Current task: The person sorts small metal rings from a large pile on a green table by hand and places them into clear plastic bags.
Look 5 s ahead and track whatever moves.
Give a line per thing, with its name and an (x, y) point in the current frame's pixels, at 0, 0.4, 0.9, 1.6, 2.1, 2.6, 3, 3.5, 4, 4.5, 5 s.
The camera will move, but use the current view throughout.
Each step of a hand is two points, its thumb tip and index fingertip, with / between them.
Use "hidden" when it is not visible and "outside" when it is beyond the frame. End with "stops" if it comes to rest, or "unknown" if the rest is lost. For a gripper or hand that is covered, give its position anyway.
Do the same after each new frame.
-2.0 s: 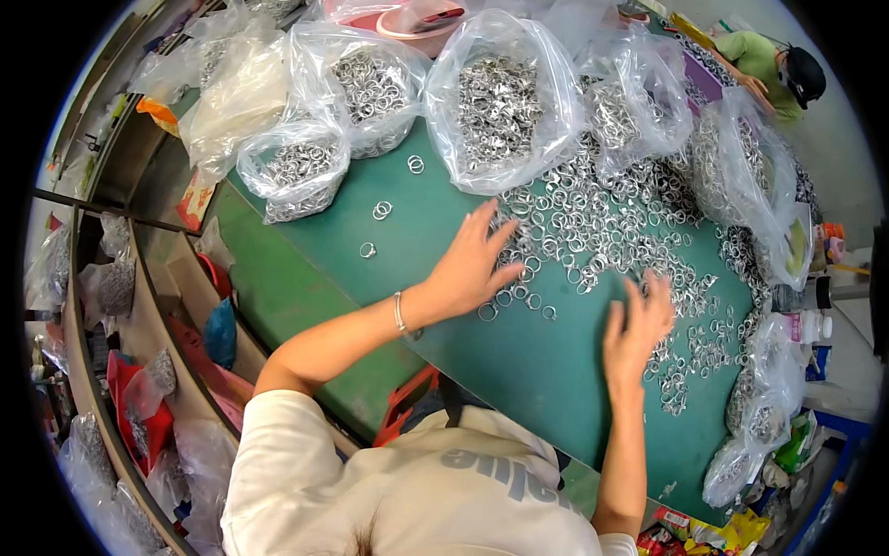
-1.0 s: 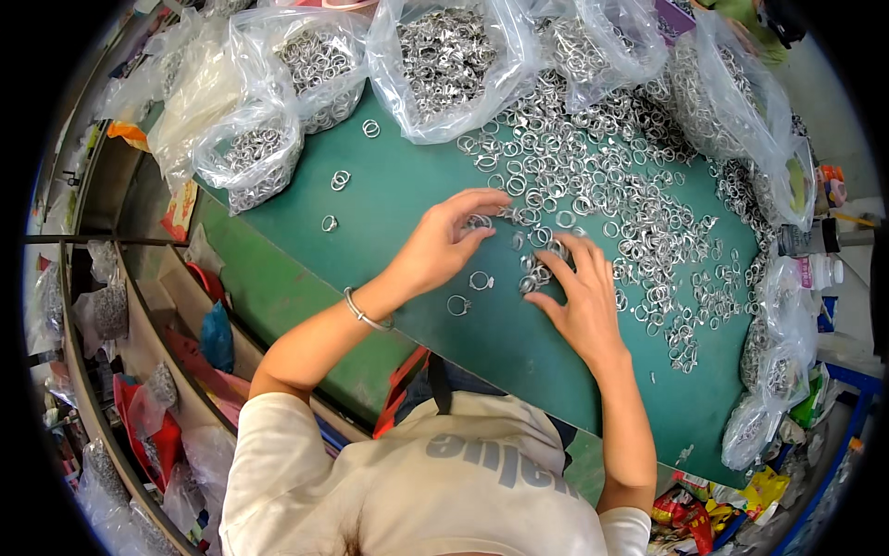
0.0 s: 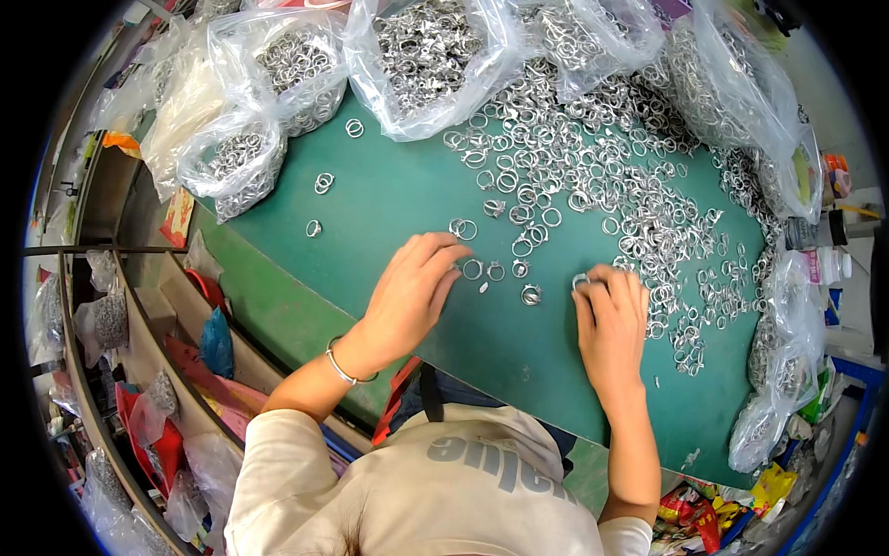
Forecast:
left hand: (457, 280)/(467, 254) (433, 293)/(436, 251) (437, 324)/(440, 304) (403, 219)/(425, 188) (465, 231)/(503, 210) (465, 230)/(484, 201) (413, 227)/(420, 197) (430, 235)/(433, 214) (418, 214)/(429, 183) (516, 221)/(551, 197) (451, 219)/(483, 181)
right hand: (577, 298)/(582, 288) (500, 335)/(495, 308) (458, 279)/(439, 248) (550, 286)/(545, 267) (535, 263)/(531, 234) (558, 231)/(557, 202) (496, 321)/(497, 313) (487, 275)/(491, 233) (467, 250)/(475, 202) (579, 245)/(578, 210) (537, 187)/(534, 149)

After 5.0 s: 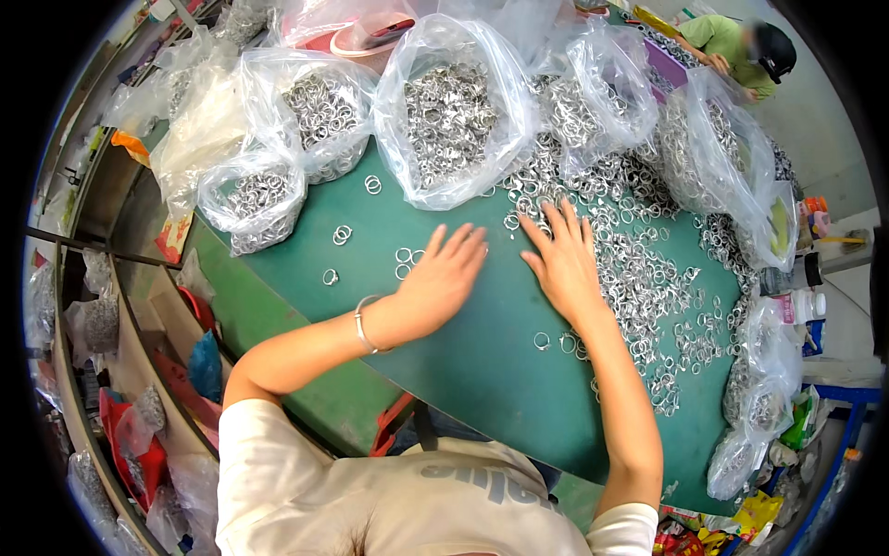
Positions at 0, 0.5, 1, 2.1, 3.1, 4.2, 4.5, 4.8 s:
tangled bunch of silver rings: hidden hidden (497, 274) (519, 285) (548, 344) (550, 355) (543, 356) (541, 369)
left hand: (453, 278)/(483, 244) (489, 244)/(522, 217) (474, 291)/(499, 277) (507, 274)/(508, 276) (537, 344)/(540, 353) (535, 367)/(550, 353) (534, 352)/(538, 353) (537, 358)/(548, 358)
right hand: (530, 250)/(529, 216) (516, 267)/(526, 226) (595, 326)/(589, 312) (519, 298)/(524, 279) (561, 342)/(555, 337) (555, 352)/(553, 341) (555, 357)/(559, 343) (553, 366)/(556, 359)

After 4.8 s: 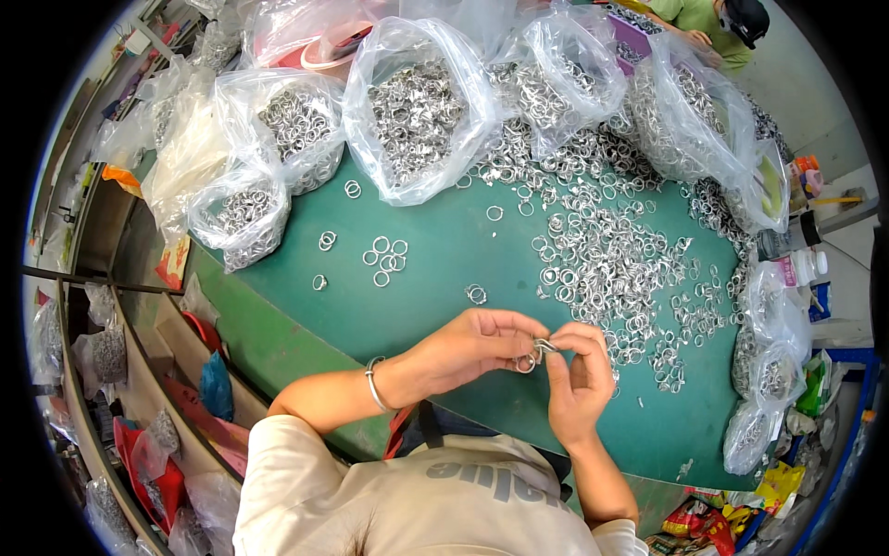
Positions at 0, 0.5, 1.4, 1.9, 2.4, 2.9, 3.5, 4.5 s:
tangled bunch of silver rings: (535, 353) (536, 343) (538, 347) (539, 345) (532, 332) (537, 343) (546, 355) (546, 360)
left hand: (529, 343)/(542, 342) (524, 336)/(540, 331) (530, 345)/(534, 342) (523, 352)/(522, 341) (516, 329)/(522, 323) (517, 338)/(527, 328) (530, 349)/(548, 344) (523, 365)/(539, 345)
right hand: (547, 350)/(549, 342) (550, 351)/(555, 341) (546, 347)/(545, 333) (548, 363)/(559, 341) (568, 328)/(570, 309) (540, 350)/(547, 333) (555, 353)/(552, 341) (558, 353)/(555, 346)

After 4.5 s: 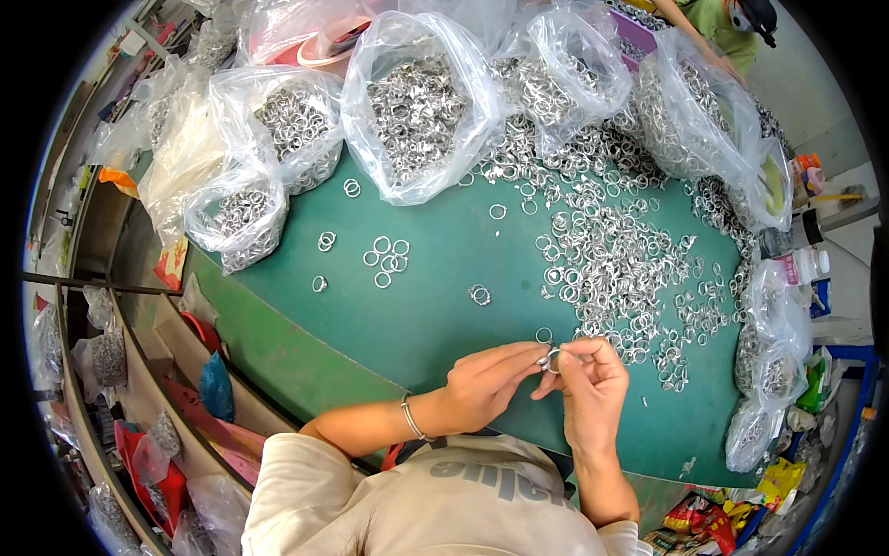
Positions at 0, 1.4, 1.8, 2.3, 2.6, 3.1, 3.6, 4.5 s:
silver ring with a small knob: hidden (467, 279) (478, 261) stops
silver ring with a setting: hidden hidden hidden hidden (462, 318) (513, 375) (625, 426) (614, 431)
left hand: (528, 367)/(544, 347) (458, 277)/(467, 266) (469, 281)/(478, 256) (465, 319)/(469, 306) (459, 321)/(461, 310) (500, 370)/(502, 367) (502, 337)/(520, 315) (574, 363)/(591, 352)
right hand: (563, 354)/(560, 347) (537, 356)/(540, 333) (576, 354)/(591, 328) (579, 361)/(591, 336) (525, 358)/(532, 331) (506, 383)/(511, 366) (623, 425)/(628, 422) (707, 351)/(706, 349)

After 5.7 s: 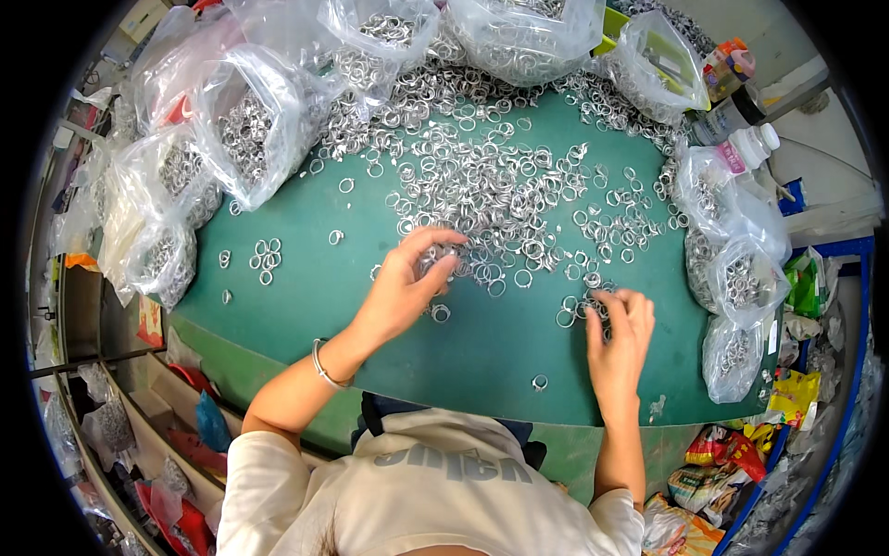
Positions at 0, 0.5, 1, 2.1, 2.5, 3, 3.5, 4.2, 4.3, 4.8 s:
small stack of silver rings: hidden hidden hidden (455, 339) (457, 340) (451, 348) (461, 348) (453, 349) (451, 348) (465, 356)
silver ring with a setting: (539, 382) (514, 341) (497, 341) (540, 382) stops
left hand: (451, 261)/(467, 242) (431, 287)/(456, 259) (421, 314)/(436, 290) (428, 371)/(461, 350) (432, 368)/(463, 347) (444, 364)/(463, 338) (462, 370)/(481, 347) (450, 370)/(468, 350) (454, 370)/(470, 346) (457, 368)/(471, 339)
right hand: (585, 313)/(591, 296) (517, 350)/(523, 339) (507, 334)/(506, 329) (565, 296)/(576, 276) (607, 296)/(614, 289) (537, 311)/(543, 305) (589, 332)/(619, 302) (613, 303)/(618, 287) (588, 299)/(595, 284) (496, 349)/(497, 344)

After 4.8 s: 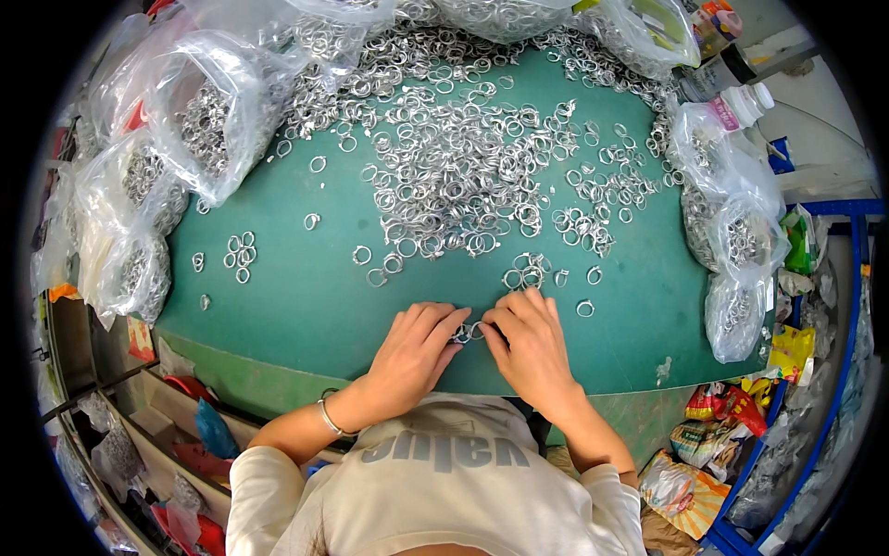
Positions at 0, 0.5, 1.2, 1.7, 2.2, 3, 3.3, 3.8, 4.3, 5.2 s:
small silver ring with a setting: (206, 302) (206, 302) (206, 302) (206, 302) (206, 302) (206, 302) (207, 301) (208, 299) (210, 298) (199, 250)
pair of overlapping silver rings: (199, 260) (199, 260) (199, 260) (199, 260) (199, 260) (224, 237) (207, 206) stops
small stack of silver rings: (463, 334) (455, 324) (299, 300) (292, 306) stops
left hand: (455, 347)/(467, 315) (454, 345)/(465, 319) (312, 312)/(309, 295) (266, 270)/(244, 234) (266, 286)/(245, 257) (246, 235)/(234, 237) (225, 200)/(211, 201) (231, 259)/(224, 243) (229, 297)/(213, 277) (264, 278)/(249, 252)
right hand: (495, 324)/(496, 318) (568, 319)/(571, 310) (551, 352)/(553, 327) (560, 330)/(563, 318) (556, 322)/(554, 318) (548, 326)/(550, 321) (546, 325)/(547, 319) (532, 324)/(533, 317) stops

